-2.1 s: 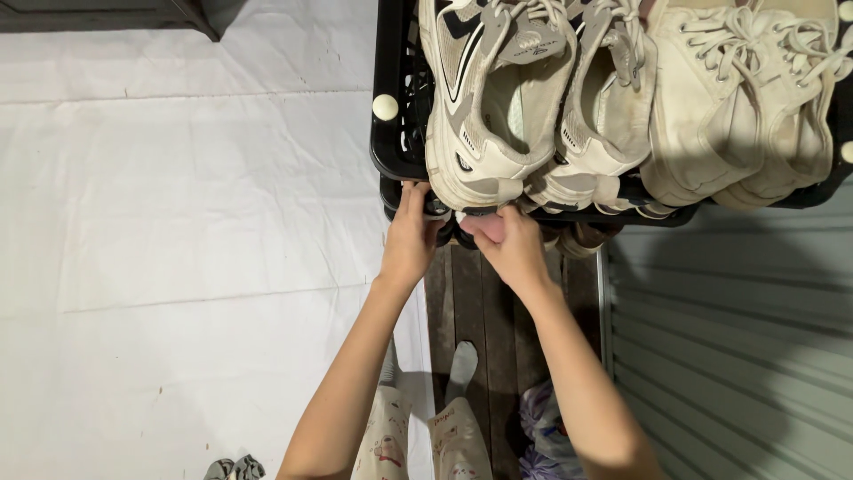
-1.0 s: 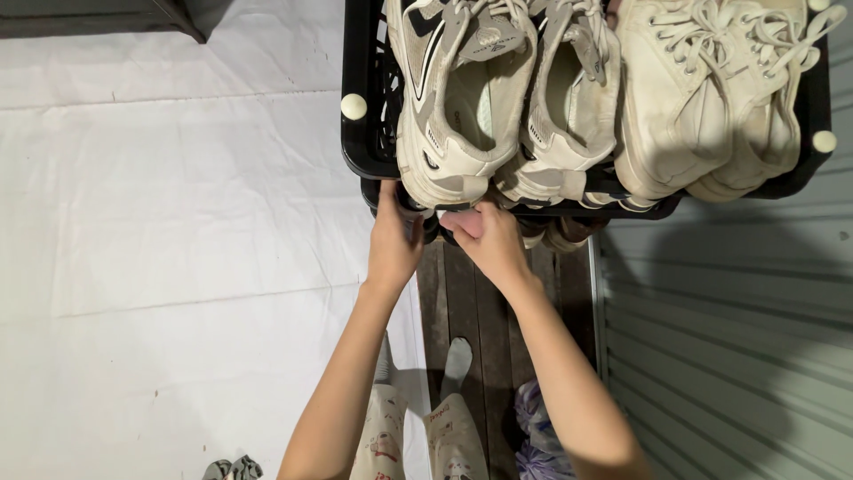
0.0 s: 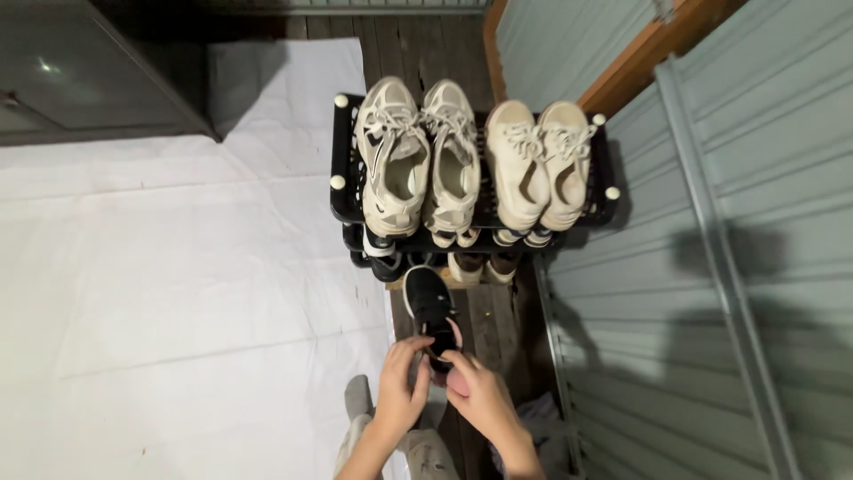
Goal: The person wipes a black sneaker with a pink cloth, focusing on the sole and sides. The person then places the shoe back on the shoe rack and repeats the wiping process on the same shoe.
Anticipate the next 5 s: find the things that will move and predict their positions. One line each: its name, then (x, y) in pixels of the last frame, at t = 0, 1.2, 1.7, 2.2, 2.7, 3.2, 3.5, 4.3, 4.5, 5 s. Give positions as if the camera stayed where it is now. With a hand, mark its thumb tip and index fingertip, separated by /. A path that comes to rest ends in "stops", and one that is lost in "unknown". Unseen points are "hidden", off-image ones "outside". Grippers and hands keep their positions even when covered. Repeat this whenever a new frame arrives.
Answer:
black sneaker with white sole and pink lining: (433, 315) (359, 266) (362, 227) (360, 226) (359, 222) (359, 222) (377, 233) (509, 251) stops
white and grey running shoe: (393, 157) (393, 157) (448, 148) (444, 145) (439, 142) (434, 146) (439, 138) (431, 145) stops
white and grey running shoe: (452, 157) (452, 157) (490, 153) stops
cream canvas sneaker: (517, 165) (517, 165) (517, 165) (517, 165) (517, 165) (517, 165) (517, 165) (563, 160) stops
cream canvas sneaker: (564, 164) (564, 164) (564, 164) (564, 164) (564, 164) (564, 164) (564, 164) (604, 161) stops
left hand: (425, 357)/(433, 343) (431, 251)/(424, 195) (421, 222)/(432, 205) (424, 217)/(432, 202) (421, 216)/(429, 197) (421, 218)/(429, 200) (452, 230)/(441, 193) (572, 233)/(567, 200) (568, 229)/(562, 208) (565, 226)/(562, 209)
right hand: (451, 387)/(442, 354) (506, 246)/(528, 191) (492, 230)/(495, 203) (491, 225)/(491, 205) (492, 232)/(489, 209) (496, 229)/(492, 208) (513, 230)/(514, 184) (601, 233)/(606, 207) (602, 230)/(607, 210) (603, 226)/(606, 209)

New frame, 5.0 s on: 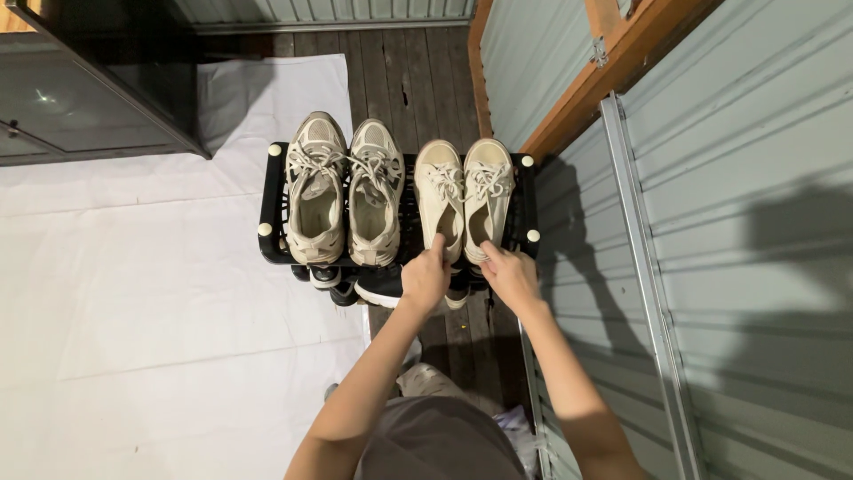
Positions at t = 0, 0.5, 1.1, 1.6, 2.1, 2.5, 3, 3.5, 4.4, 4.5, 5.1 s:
black sneaker with white sole and pink lining: (385, 287) (386, 286) (379, 340) (335, 432) outside outside outside outside (403, 479) (412, 459) (380, 436)
pink cloth: hidden hidden (457, 370) (394, 444) outside outside outside outside (493, 475) outside (487, 463)
cream canvas sneaker: (439, 200) (440, 200) (425, 214) stops
cream canvas sneaker: (486, 199) (487, 199) (471, 216) stops
left hand: (445, 263)/(441, 247) (446, 279)/(423, 235) (369, 338)/(351, 327) (317, 450)/(284, 434) outside outside outside outside outside outside/(292, 434) outside/(338, 419)
right hand: (480, 264)/(482, 249) (487, 268)/(509, 235) (479, 338)/(457, 367) (386, 444)/(389, 429) outside outside outside (453, 479)/(487, 433) (458, 465)/(495, 452) outside/(495, 458) (491, 476)/(525, 419)

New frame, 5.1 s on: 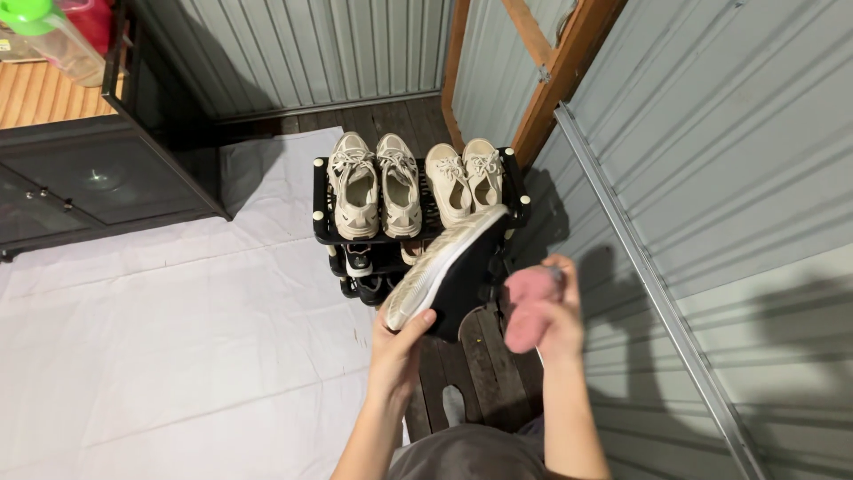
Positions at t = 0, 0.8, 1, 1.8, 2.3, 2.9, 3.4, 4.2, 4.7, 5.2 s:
black sneaker with white sole and pink lining: (450, 273) (444, 284) (437, 285) (444, 283) (447, 281) (448, 270) (471, 257) (521, 212) (517, 199) (539, 182)
pink cloth: (529, 304) (481, 297) (503, 265) (493, 273) (538, 239) (488, 279) (542, 242) (588, 187) (617, 220) (592, 232)
left hand: (433, 314)/(417, 278) (439, 325)/(413, 294) (434, 329)/(404, 293) (443, 330)/(409, 286) (448, 331)/(409, 284) (433, 303)/(418, 274) (434, 270)/(442, 275) (480, 229)/(505, 236) (496, 233)/(495, 220) (536, 233)/(520, 211)
right hand: (534, 309)/(550, 265) (490, 315)/(482, 294) (517, 282)/(507, 272) (506, 287)/(519, 268) (547, 255)/(539, 235) (510, 286)/(510, 275) (548, 263)/(548, 241) (596, 201)/(602, 183) (623, 212)/(631, 191) (605, 221)/(596, 201)

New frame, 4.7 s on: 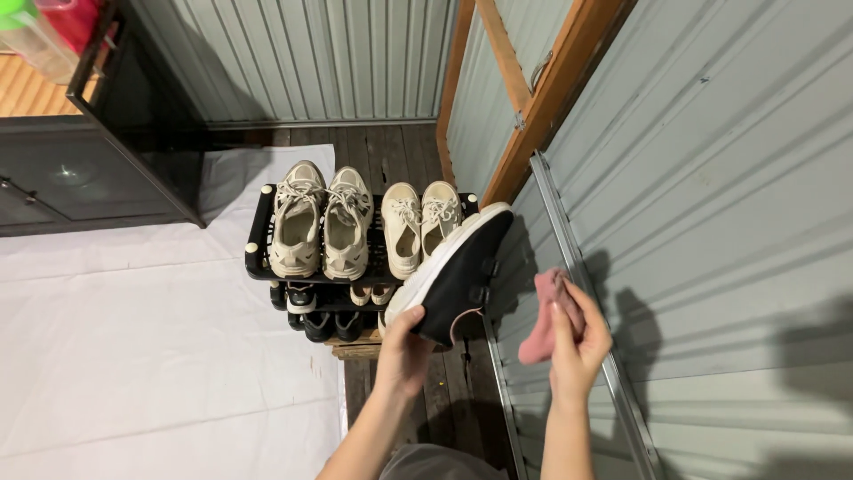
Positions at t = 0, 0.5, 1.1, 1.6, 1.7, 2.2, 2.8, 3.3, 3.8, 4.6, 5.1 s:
black sneaker with white sole and pink lining: (450, 273) (472, 260) (466, 262) (450, 277) (448, 276) (413, 285) (389, 320) (408, 309) (417, 289) (438, 304) (455, 336)
pink cloth: (549, 315) (517, 326) (508, 329) (522, 331) (476, 340) (418, 333) (445, 357) (481, 375) (472, 352) (469, 358) (515, 328)
left hand: (420, 310)/(427, 292) (459, 319)/(452, 287) (480, 319)/(464, 292) (442, 309)/(461, 298) (439, 308)/(460, 296) (383, 300)/(411, 308) (356, 327)/(390, 342) (380, 339)/(411, 334) (411, 353)/(404, 316) (429, 361)/(411, 326) (435, 391)/(425, 345)
right hand: (556, 306)/(566, 284) (531, 316)/(526, 293) (520, 341)/(513, 332) (528, 343)/(531, 327) (479, 360)/(477, 343) (424, 343)/(415, 333) (448, 373)/(444, 359) (483, 381)/(490, 367) (472, 358)/(471, 353) (472, 371)/(474, 356) (517, 340)/(519, 325)

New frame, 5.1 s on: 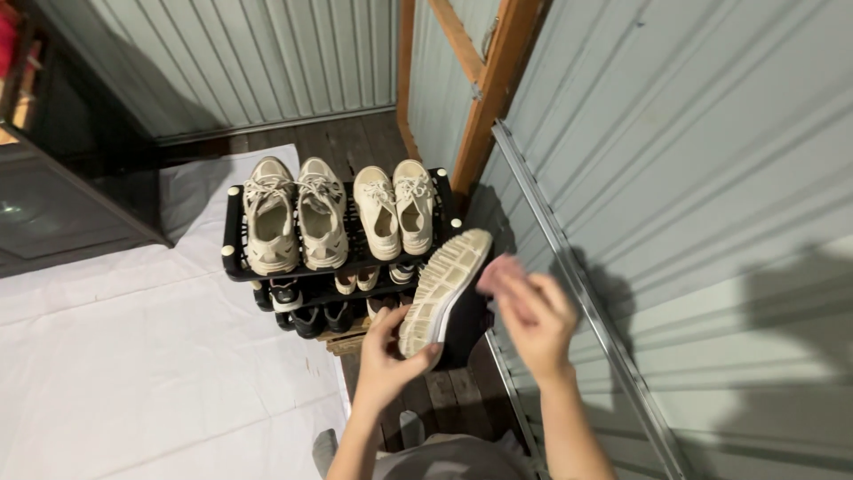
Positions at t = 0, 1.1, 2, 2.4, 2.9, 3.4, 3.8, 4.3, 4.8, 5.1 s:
black sneaker with white sole and pink lining: (446, 297) (393, 288) (423, 273) (433, 276) (443, 254) (425, 240) (407, 250) (382, 272) (381, 287) (409, 279)
pink cloth: (501, 279) (413, 285) (448, 247) (484, 243) (491, 278) (497, 267) (456, 273) (405, 272) (410, 290) (418, 290)
left hand: (434, 350)/(418, 311) (371, 329)/(368, 293) (399, 310)/(395, 279) (404, 317)/(403, 285) (408, 289)/(417, 263) (395, 262)/(415, 273) (373, 264)/(403, 279) (363, 287)/(364, 266) (359, 300)/(384, 298) (385, 310)/(388, 298)
right hand: (505, 290)/(504, 275) (416, 297)/(411, 288) (448, 258)/(445, 249) (485, 216)/(486, 201) (456, 236)/(449, 229) (483, 264)/(515, 226) (444, 266)/(460, 243) (392, 260)/(406, 242) (409, 266)/(410, 245) (424, 304)/(413, 285)

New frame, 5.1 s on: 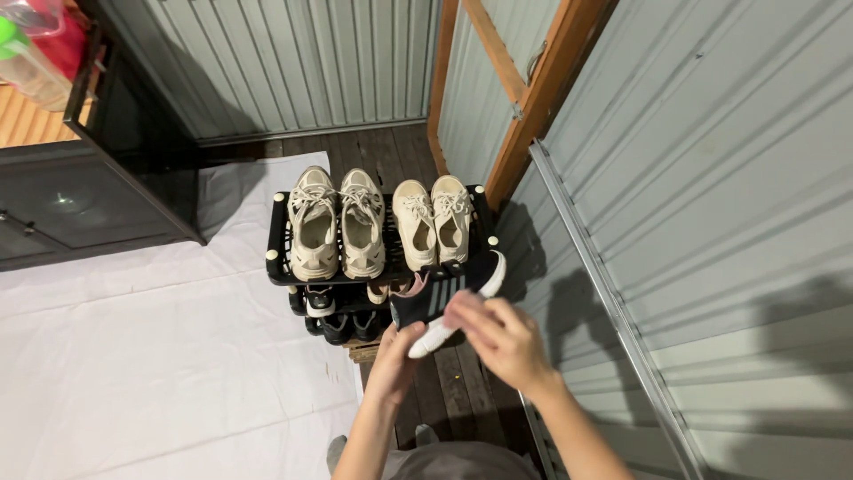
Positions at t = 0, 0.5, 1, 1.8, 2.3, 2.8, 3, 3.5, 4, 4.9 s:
black sneaker with white sole and pink lining: (446, 296) (460, 295) (459, 290) (474, 301) (474, 302) (459, 303) (447, 289) (440, 280) (443, 283) (460, 289)
pink cloth: (461, 309) (474, 323) (473, 318) (532, 282) (552, 284) (502, 298) (512, 311) (499, 297) (493, 257) (502, 308)
left hand: (423, 326)/(424, 314) (436, 325)/(433, 306) (426, 312)/(429, 289) (449, 326)/(443, 294) (452, 339)/(439, 299) (455, 360)/(429, 300) (434, 346)/(405, 287) (433, 349)/(393, 294) (422, 325)/(403, 297) (470, 339)/(424, 293)
right hand: (465, 323)/(458, 304) (475, 342)/(466, 321) (474, 335)/(465, 316) (528, 286)/(532, 272) (543, 284)/(552, 267) (498, 310)/(490, 287) (507, 329)/(498, 304) (494, 318)/(483, 295) (490, 268)/(485, 249) (491, 307)/(491, 288)

